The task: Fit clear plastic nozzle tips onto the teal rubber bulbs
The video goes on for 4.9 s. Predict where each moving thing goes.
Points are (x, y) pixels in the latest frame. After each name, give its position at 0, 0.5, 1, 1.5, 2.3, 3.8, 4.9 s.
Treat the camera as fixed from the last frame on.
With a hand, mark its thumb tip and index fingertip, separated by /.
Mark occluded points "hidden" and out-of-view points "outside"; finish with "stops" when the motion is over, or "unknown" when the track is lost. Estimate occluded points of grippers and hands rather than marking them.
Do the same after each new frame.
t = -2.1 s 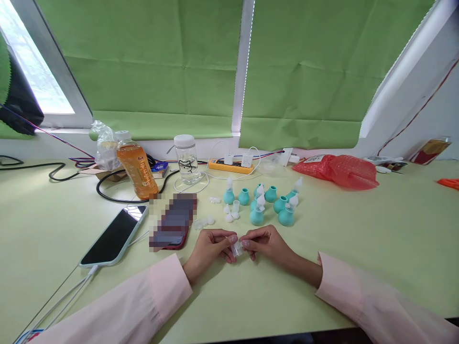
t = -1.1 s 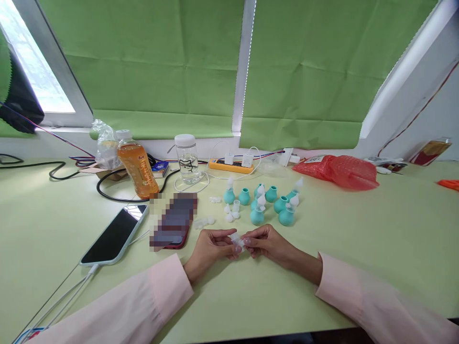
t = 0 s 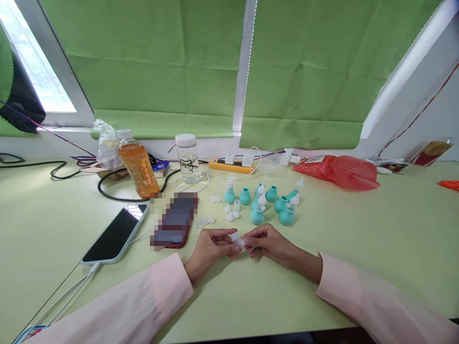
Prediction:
teal rubber bulb: (245, 197) (245, 197) (245, 197) (245, 197) (245, 197) (235, 248) (225, 242)
clear plastic connector tube: (239, 243) (239, 243) (238, 244) (239, 245) (246, 240) (252, 236) (245, 242)
left hand: (244, 250)/(240, 232) (244, 250)/(240, 232) (244, 250)/(239, 232) (246, 252)/(241, 234) (239, 203)/(244, 193) (241, 253)/(244, 241) (243, 250)/(236, 242)
right hand: (246, 241)/(242, 243) (244, 240)/(243, 242) (243, 242)/(242, 245) (242, 245)/(239, 245) (249, 242)/(246, 237) (253, 244)/(252, 232) (252, 250)/(247, 240)

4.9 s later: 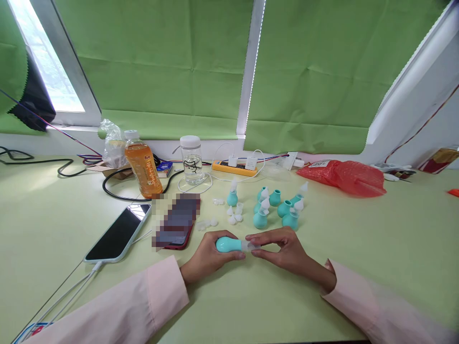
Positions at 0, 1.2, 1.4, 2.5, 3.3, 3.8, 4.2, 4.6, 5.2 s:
teal rubber bulb: (228, 245) (230, 245) (230, 247) (231, 255) (222, 241) (224, 242) (226, 246) (226, 246) (255, 188)
clear plastic connector tube: (248, 246) (247, 247) (248, 249) (252, 257) (242, 242) (243, 244) (244, 246) (246, 242) (257, 178)
translucent nozzle tip: (239, 218) (239, 218) (239, 218) (239, 218) (253, 239) (255, 240) (253, 246) (258, 239) (259, 172)
left hand: (247, 254)/(239, 246) (249, 259)/(242, 247) (250, 260)/(242, 247) (245, 263)/(245, 253) (239, 245)/(237, 238) (241, 247)/(240, 240) (244, 252)/(242, 244) (243, 253)/(242, 233) (223, 227)/(229, 218)
right hand: (255, 255)/(251, 244) (258, 255)/(250, 253) (256, 257)/(250, 250) (246, 223)/(239, 217) (255, 245)/(252, 242) (253, 251)/(249, 240) (254, 257)/(254, 255) (255, 248)/(254, 237) (257, 173)/(261, 173)

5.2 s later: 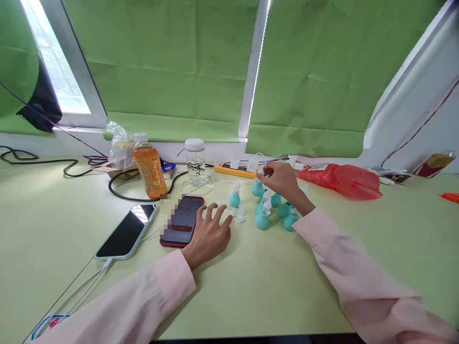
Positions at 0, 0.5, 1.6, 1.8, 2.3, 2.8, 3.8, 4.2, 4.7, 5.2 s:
teal rubber bulb: (257, 189) (253, 198) stops
clear plastic connector tube: (260, 180) (255, 189) stops
translucent nozzle tip: (261, 174) hidden (257, 184) stops
clear plastic connector tube: (242, 209) (242, 209) hidden hidden hidden (252, 247) (255, 238) (254, 239) stops
left hand: (227, 227)/(233, 218) (218, 222)/(221, 215) (231, 234)/(234, 225) (234, 237)/(236, 227) (241, 246)/(244, 231) (243, 239)/(244, 230) (240, 236)/(243, 240) (249, 240)/(247, 236) (248, 234)/(248, 237) (247, 234)/(249, 238)
right hand: (260, 175)/(263, 176) (254, 182)/(254, 176) (236, 225)/(231, 217) (238, 225)/(230, 217) (252, 249)/(242, 244) (253, 251)/(246, 244) (254, 239)/(250, 227) (255, 231)/(252, 225) (253, 234)/(248, 233) (253, 236)/(249, 234)

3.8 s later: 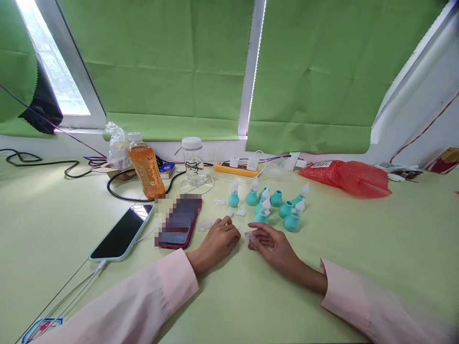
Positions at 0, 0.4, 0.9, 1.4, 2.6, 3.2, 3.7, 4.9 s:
left hand: (238, 237)/(241, 242) (245, 242)/(244, 237) (244, 236)/(245, 238) (243, 236)/(245, 240) (242, 241)/(245, 237) (238, 240)/(246, 237) (239, 246)/(253, 233) (245, 234)/(254, 235)
right hand: (251, 240)/(248, 228) (252, 232)/(250, 226) (250, 235)/(245, 234) (250, 237)/(246, 235) (252, 236)/(250, 237) stops

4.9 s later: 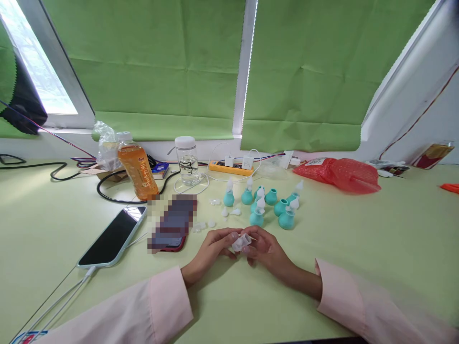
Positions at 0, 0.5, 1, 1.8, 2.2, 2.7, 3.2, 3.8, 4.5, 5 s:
teal rubber bulb: (271, 197) (271, 197) (271, 197) (271, 197) (272, 191) (259, 249) (259, 244) (261, 250) (259, 248) (226, 257)
clear plastic connector tube: (242, 243) (244, 250) (243, 253) (234, 242) (234, 238) (228, 229) (236, 239) (243, 249) (239, 243) (234, 248)
left hand: (239, 235)/(249, 235) (241, 251)/(248, 253) (243, 254)/(248, 254) (245, 251)/(238, 239) (243, 246)/(243, 234) (236, 235)/(235, 237) (238, 239)/(239, 250) (243, 254)/(240, 260) (246, 249)/(243, 248) (238, 256)/(242, 251)
right hand: (244, 248)/(244, 238) (246, 258)/(244, 246) (244, 260)/(242, 250) (276, 191)/(276, 181) (278, 189)/(278, 185) (271, 241)/(276, 232) (251, 249)/(249, 238) (255, 256)/(251, 247) (248, 268)/(246, 244) (245, 222)/(237, 212)

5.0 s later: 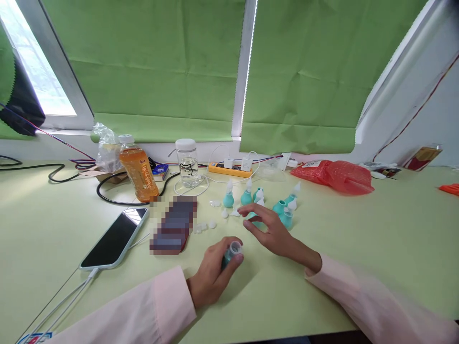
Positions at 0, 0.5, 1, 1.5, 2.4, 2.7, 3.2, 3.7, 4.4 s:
teal rubber bulb: (229, 257) (226, 252) (228, 246) (225, 246) (234, 241) (284, 167) (277, 195) stops
clear plastic connector tube: (235, 248) (234, 241) (235, 238) (233, 237) (243, 228) (295, 159) (280, 185) hidden hidden
translucent nozzle tip: (224, 214) (224, 214) (240, 231) (238, 231) (249, 221) (301, 154) (282, 178) hidden hidden
left hand: (240, 255)/(243, 251) (237, 244)/(236, 251) (239, 243)/(241, 246) (238, 242)/(240, 243) (233, 244)/(238, 228) (228, 237)/(237, 229) (225, 230)/(231, 214) (231, 237)/(235, 225) (225, 232)/(229, 235)
right hand: (246, 222)/(238, 214) (224, 215)/(222, 214) (241, 234)/(238, 230) (240, 235)/(236, 231) (252, 216)/(252, 217) (301, 153)/(302, 151) (282, 179)/(280, 176) (277, 175)/(277, 166) (278, 182)/(272, 182)

